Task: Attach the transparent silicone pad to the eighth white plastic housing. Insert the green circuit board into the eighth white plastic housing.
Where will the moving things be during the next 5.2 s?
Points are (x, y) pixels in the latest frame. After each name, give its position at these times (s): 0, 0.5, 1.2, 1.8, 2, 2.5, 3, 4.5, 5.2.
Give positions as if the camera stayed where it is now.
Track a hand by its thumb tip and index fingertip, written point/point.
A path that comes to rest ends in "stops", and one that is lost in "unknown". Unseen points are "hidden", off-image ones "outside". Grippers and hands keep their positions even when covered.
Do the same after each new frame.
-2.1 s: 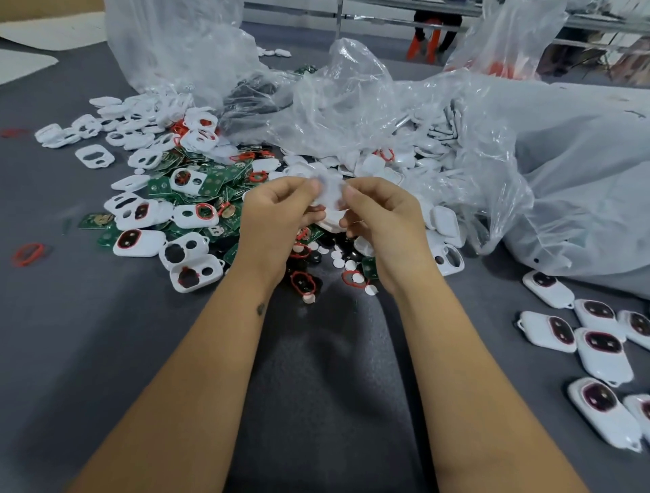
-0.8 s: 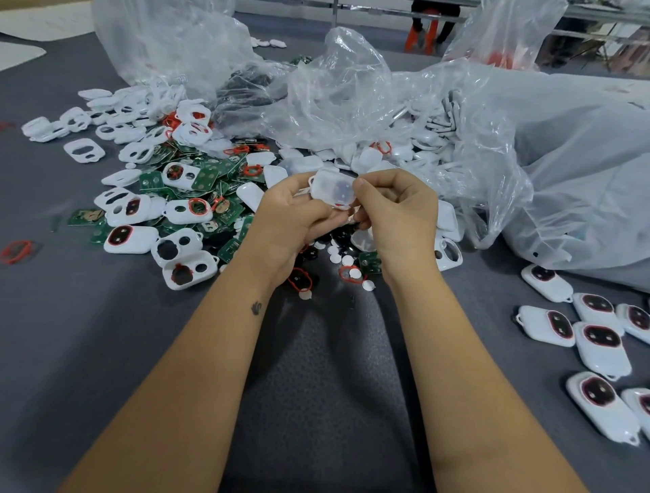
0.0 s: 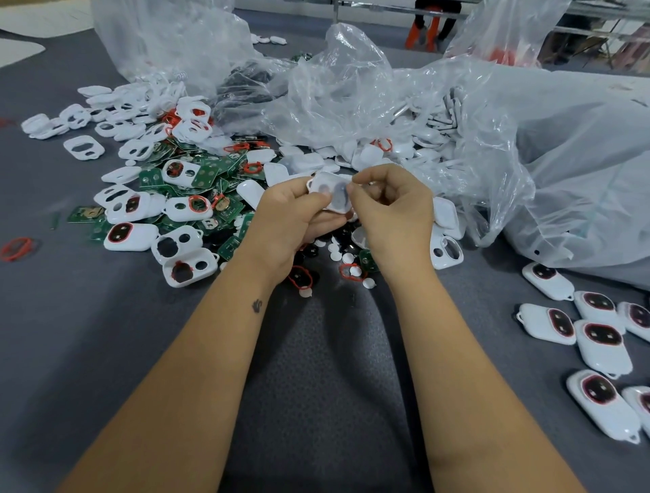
white plastic housing: (330, 191) (263, 158) (269, 160) (281, 166) (251, 156) (220, 157) (286, 174) (319, 185) (319, 186)
transparent silicone pad: (332, 191) (267, 158) (271, 160) (283, 166) (253, 156) (222, 157) (289, 174) hidden hidden
green circuit board: hidden (309, 224) (307, 221) (336, 184) (358, 197) (362, 215) hidden hidden hidden
green circuit board: hidden (272, 221) (272, 221) (272, 221) (272, 221) (254, 226) (324, 176) (319, 187) (319, 189)
left hand: (330, 192)/(347, 187) (266, 163)/(270, 162) (270, 161)/(280, 158) (283, 166)/(293, 164) (253, 158)/(260, 156) (220, 162)/(228, 154) (285, 169)/(295, 168) (320, 184)/(332, 176) (318, 187)/(326, 180)
right hand: (352, 187)/(355, 181) (324, 225)/(306, 226) (291, 228)/(305, 203) (351, 184)/(351, 172) (369, 190)/(373, 167) (264, 231)/(265, 210) (343, 179)/(340, 180) (336, 174)/(354, 171) (336, 184)/(330, 188)

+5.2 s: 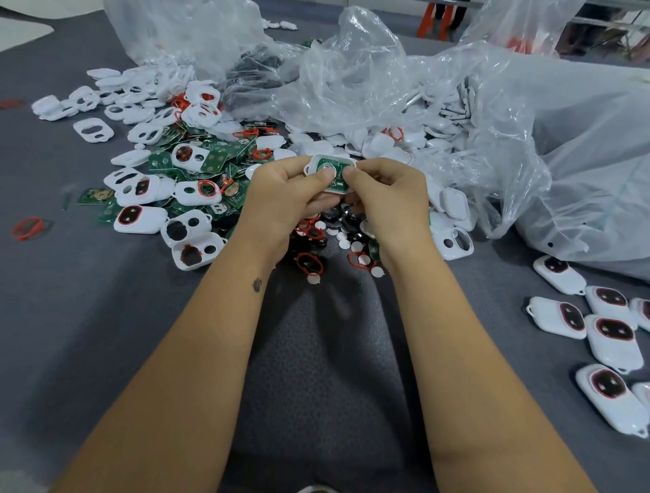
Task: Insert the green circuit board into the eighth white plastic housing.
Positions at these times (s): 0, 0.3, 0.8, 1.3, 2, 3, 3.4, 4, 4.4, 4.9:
white plastic housing: (330, 173) (323, 173) (319, 173) (330, 172) (332, 173) (330, 177) (337, 166) (346, 158) (348, 157) (330, 170)
left hand: (329, 174)/(338, 167) (322, 172)/(327, 165) (320, 172)/(324, 168) (326, 174)/(336, 169) (332, 177)/(339, 167) (324, 176)/(335, 168) (330, 176)/(331, 154) (325, 166)/(334, 150) (336, 165)/(338, 147) (321, 157)/(334, 163)
right hand: (347, 171)/(341, 175) (379, 147)/(341, 171) (373, 150)/(338, 171) (345, 175)/(345, 163) (353, 175)/(348, 165) (357, 173)/(345, 173) (356, 176)/(353, 157) (367, 167)/(365, 152) (369, 170)/(364, 152) (353, 179)/(335, 138)

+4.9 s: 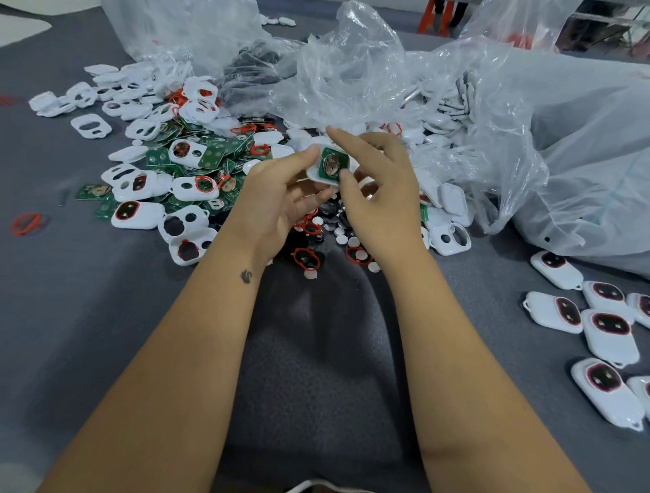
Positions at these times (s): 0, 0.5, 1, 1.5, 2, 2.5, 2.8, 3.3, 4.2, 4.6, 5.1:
white plastic housing: (327, 165) (320, 164) (295, 158) (301, 166) (325, 169) (334, 165) (322, 166) (321, 169) (342, 181) (341, 184) (337, 187)
transparent silicone pad: hidden (320, 176) (334, 277) stops
green circuit board: (333, 165) (336, 179) (315, 262) stops
small white round button: hidden hidden (341, 239) (338, 230) hidden hidden hidden (344, 162) (339, 172) (335, 172) (331, 172)
left hand: (318, 152)/(331, 158) (314, 151)/(334, 164) (301, 165)/(299, 163) (311, 172)/(308, 170) (312, 150)/(333, 167) (327, 144)/(335, 152) (305, 162)/(311, 173) (315, 167)/(326, 166) (327, 166)/(347, 174) (331, 169)/(338, 190) (336, 176)/(350, 180)
right hand: (349, 173)/(332, 132) (344, 188)/(332, 178) (332, 219)/(327, 230) (350, 224)/(339, 229) (330, 178)/(329, 174) (345, 164)/(347, 159) (353, 161)/(354, 159) (348, 168)/(349, 161) (345, 164)/(341, 162) (344, 171)/(353, 163) (336, 177)/(340, 175)

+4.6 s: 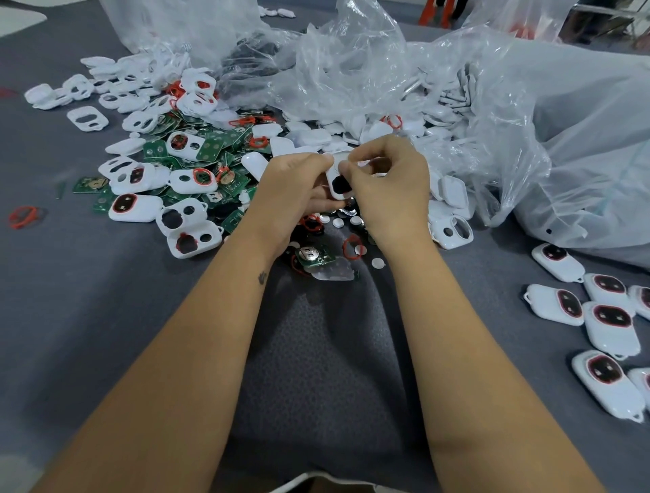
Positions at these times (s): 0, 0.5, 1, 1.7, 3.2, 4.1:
white plastic housing: (341, 176) (337, 179) (329, 176) (321, 170) (325, 170) (296, 159)
left hand: (331, 160)/(338, 182) (336, 167)/(350, 171) (329, 167)/(341, 172) (319, 161)/(332, 161) (317, 165)/(334, 165) (293, 159)/(306, 160)
right hand: (344, 163)/(353, 154) (336, 168)/(340, 166) (348, 162)/(327, 161) (339, 176)/(325, 151) (329, 175)/(324, 157) (308, 252)/(318, 241)

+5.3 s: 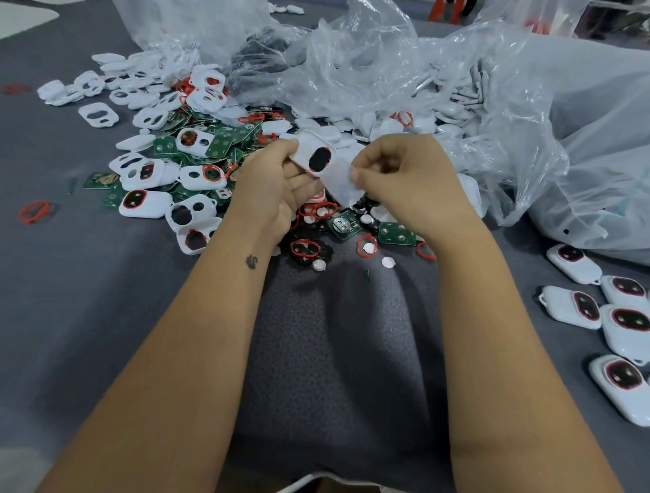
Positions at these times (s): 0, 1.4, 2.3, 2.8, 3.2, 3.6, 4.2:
white plastic housing: (313, 155) (309, 151) (335, 157) (342, 158) (349, 161) (335, 152) (342, 157)
transparent silicone pad: (342, 184) (313, 154) (333, 157) (336, 158) hidden hidden hidden
green circuit board: (344, 225) (350, 213) (357, 160) (359, 163) (354, 159) (336, 152) (343, 157)
left hand: (298, 147)/(318, 147) (305, 154)/(309, 153) (313, 136)/(349, 140) (326, 140)/(363, 144) (343, 158)/(350, 165) (328, 152)/(343, 151) (337, 155)/(345, 153)
right hand: (355, 177)/(352, 179) (347, 222)/(332, 210) (353, 162)/(358, 153) (350, 164)/(355, 150) (348, 162)/(352, 120) (361, 150)/(359, 148) (358, 157)/(353, 162)

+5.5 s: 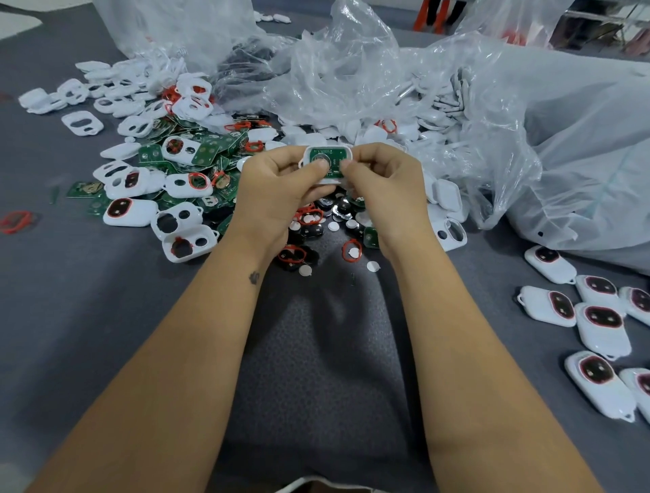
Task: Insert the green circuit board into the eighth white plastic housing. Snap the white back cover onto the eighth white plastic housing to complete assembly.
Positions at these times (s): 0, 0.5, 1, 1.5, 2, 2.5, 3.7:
white plastic housing: (327, 164) (322, 164) (310, 155) (311, 157) (328, 150) (315, 151) (319, 161)
green circuit board: (328, 163) (323, 163) (311, 154) (312, 156) (314, 151) (315, 146) (321, 160)
white back cover: hidden (391, 205) (389, 205) (395, 170) (363, 156) (343, 158) (335, 183)
left hand: (323, 166)/(329, 157) (317, 163)/(321, 160) (307, 159)/(316, 151) (306, 159)/(314, 152) (311, 157)/(325, 144) (313, 154)/(318, 146) (317, 163)/(319, 158)
right hand: (344, 165)/(340, 166) (415, 130)/(387, 140) (404, 201)/(402, 199) (412, 158)/(404, 155) (376, 166)/(370, 150) (353, 172)/(354, 141) (329, 194)/(335, 142)

